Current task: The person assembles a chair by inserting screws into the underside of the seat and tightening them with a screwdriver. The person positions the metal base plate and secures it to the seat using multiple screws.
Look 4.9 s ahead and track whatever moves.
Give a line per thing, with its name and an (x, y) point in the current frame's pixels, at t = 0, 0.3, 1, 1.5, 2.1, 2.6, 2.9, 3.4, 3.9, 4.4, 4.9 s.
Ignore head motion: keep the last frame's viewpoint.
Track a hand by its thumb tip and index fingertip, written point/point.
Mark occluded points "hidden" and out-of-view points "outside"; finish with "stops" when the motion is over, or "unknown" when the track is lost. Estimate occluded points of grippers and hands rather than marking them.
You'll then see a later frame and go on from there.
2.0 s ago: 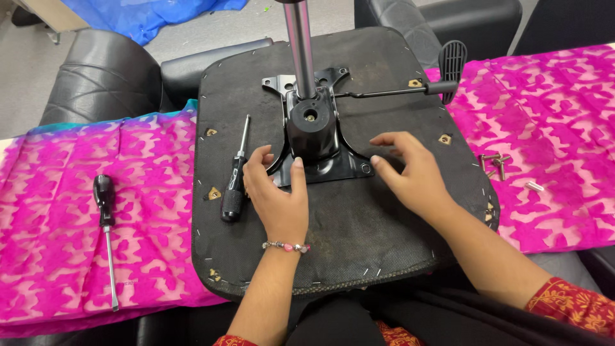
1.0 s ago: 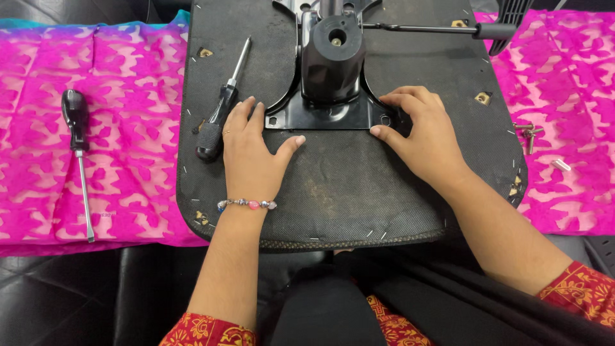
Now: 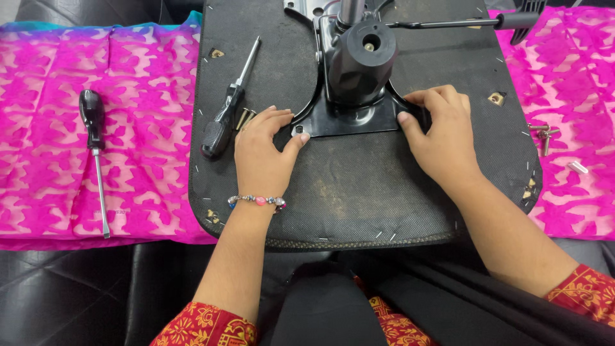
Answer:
right hand: (402, 120)/(408, 102) (395, 134)/(405, 95) (395, 129)/(403, 99) (393, 130)/(405, 103) (395, 131)/(407, 103) (397, 131)/(403, 97) (396, 130)/(403, 95) (397, 129)/(403, 94) (397, 129)/(403, 95) (404, 133)/(407, 94) (415, 130)/(418, 109)

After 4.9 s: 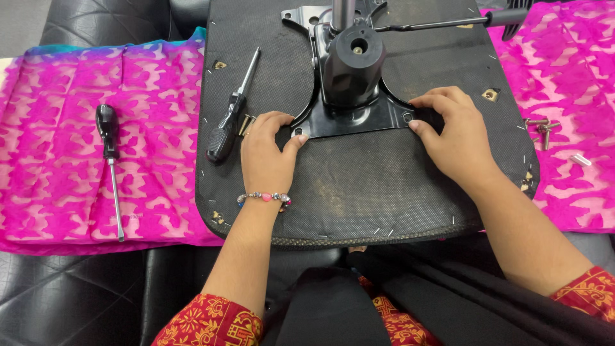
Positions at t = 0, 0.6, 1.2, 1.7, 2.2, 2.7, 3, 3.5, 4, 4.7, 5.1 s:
silver screw: hidden hidden hidden hidden hidden (538, 121) (533, 116) (604, 42) (314, 137) (230, 77) (217, 57)
left hand: (304, 136)/(291, 122) (302, 137)/(290, 122) (305, 138)/(293, 123) (308, 129)/(289, 104) (287, 123)/(282, 107) (239, 127)/(229, 112) (251, 136)/(218, 116) (202, 131)/(190, 130) (223, 131)/(207, 129) (235, 136)/(209, 126) (236, 119)/(215, 120)
right hand: (413, 125)/(414, 104) (411, 126)/(414, 106) (415, 125)/(418, 107) (444, 104)/(443, 88) (540, 132)/(545, 120) (528, 125)/(537, 115) (533, 124)/(542, 111) (604, 43)/(596, 40) (315, 138)/(304, 129) (223, 81)/(219, 78) (213, 61)/(211, 53)

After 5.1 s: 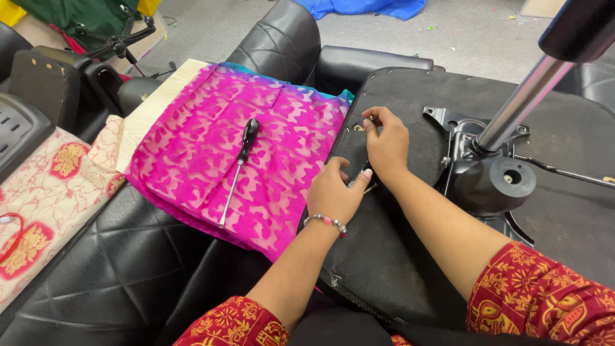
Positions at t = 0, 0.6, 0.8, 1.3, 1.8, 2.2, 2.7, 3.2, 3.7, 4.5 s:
silver screw: (370, 119) (355, 121) (355, 119) (356, 121) (355, 121) (354, 123) (348, 113) (349, 116) (345, 117) (353, 115)
left hand: (368, 174)/(344, 166) (355, 129)/(355, 118) (355, 127)/(355, 118) (356, 126)/(353, 116) (352, 120)/(333, 122) (351, 122)/(330, 116) (349, 121)/(346, 117) (350, 123)/(348, 121) (348, 121)/(345, 118) (357, 121)/(350, 119)
right hand: (366, 121)/(367, 114) (358, 119)/(361, 116) (356, 119)/(357, 114) (363, 116)/(363, 112) (361, 115)/(362, 110) (357, 115)/(357, 109) (351, 112)/(349, 106) (350, 113)/(352, 111) (347, 112)/(349, 110) (382, 150)/(371, 143)

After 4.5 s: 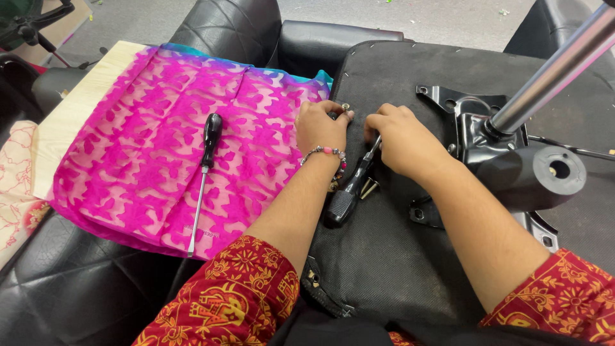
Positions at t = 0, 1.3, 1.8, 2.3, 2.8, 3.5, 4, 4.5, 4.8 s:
black-handled Phillips screwdriver: (365, 163) (407, 50) (400, 58) (391, 58) (355, 47) (364, 41) (366, 41) (365, 36) (363, 36)
left hand: (350, 114)/(341, 112) (350, 113)/(342, 113) (347, 117)/(339, 110) (348, 110)/(345, 105) (346, 111)/(344, 104) (351, 114)/(343, 105) (350, 109)/(345, 106) (352, 109)/(347, 106) (350, 111)/(348, 102)
right hand: (383, 148)/(370, 141) (373, 73)/(376, 71) (360, 76)/(366, 77) (355, 79)/(361, 78) (340, 76)/(345, 81) (341, 74)/(354, 82) (345, 77)/(348, 79) (346, 78)/(351, 82) (342, 79)/(358, 84)

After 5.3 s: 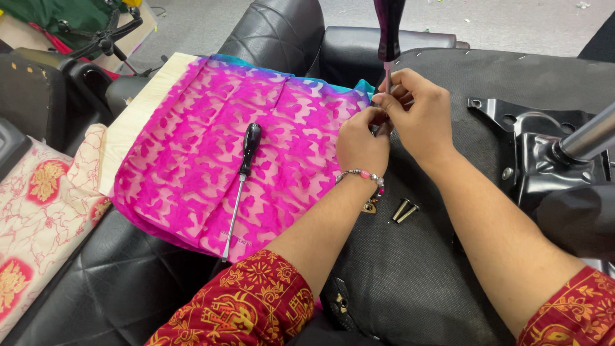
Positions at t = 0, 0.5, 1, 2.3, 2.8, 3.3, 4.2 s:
black-handled Phillips screwdriver: (388, 50) (387, 53) (394, 60) (431, 58) (437, 60) (436, 64) (434, 64)
right hand: (378, 95)/(386, 92) (381, 98)/(388, 93) (378, 99)/(397, 93) (396, 76)/(403, 83) (397, 75)/(401, 79) stops

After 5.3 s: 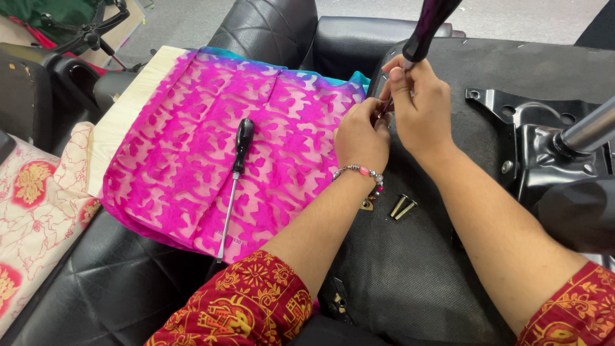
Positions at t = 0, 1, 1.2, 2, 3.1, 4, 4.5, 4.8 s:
black-handled Phillips screwdriver: (416, 47) (406, 47) (394, 49) (399, 49) (413, 44) (390, 51) (396, 42) (389, 45)
right hand: (392, 67)/(390, 72) (388, 71)/(377, 75) (382, 80)/(375, 79) (382, 79)/(382, 81) (392, 71)/(390, 74) (377, 78)/(391, 81) (394, 73)/(381, 73) (384, 74)/(384, 75)

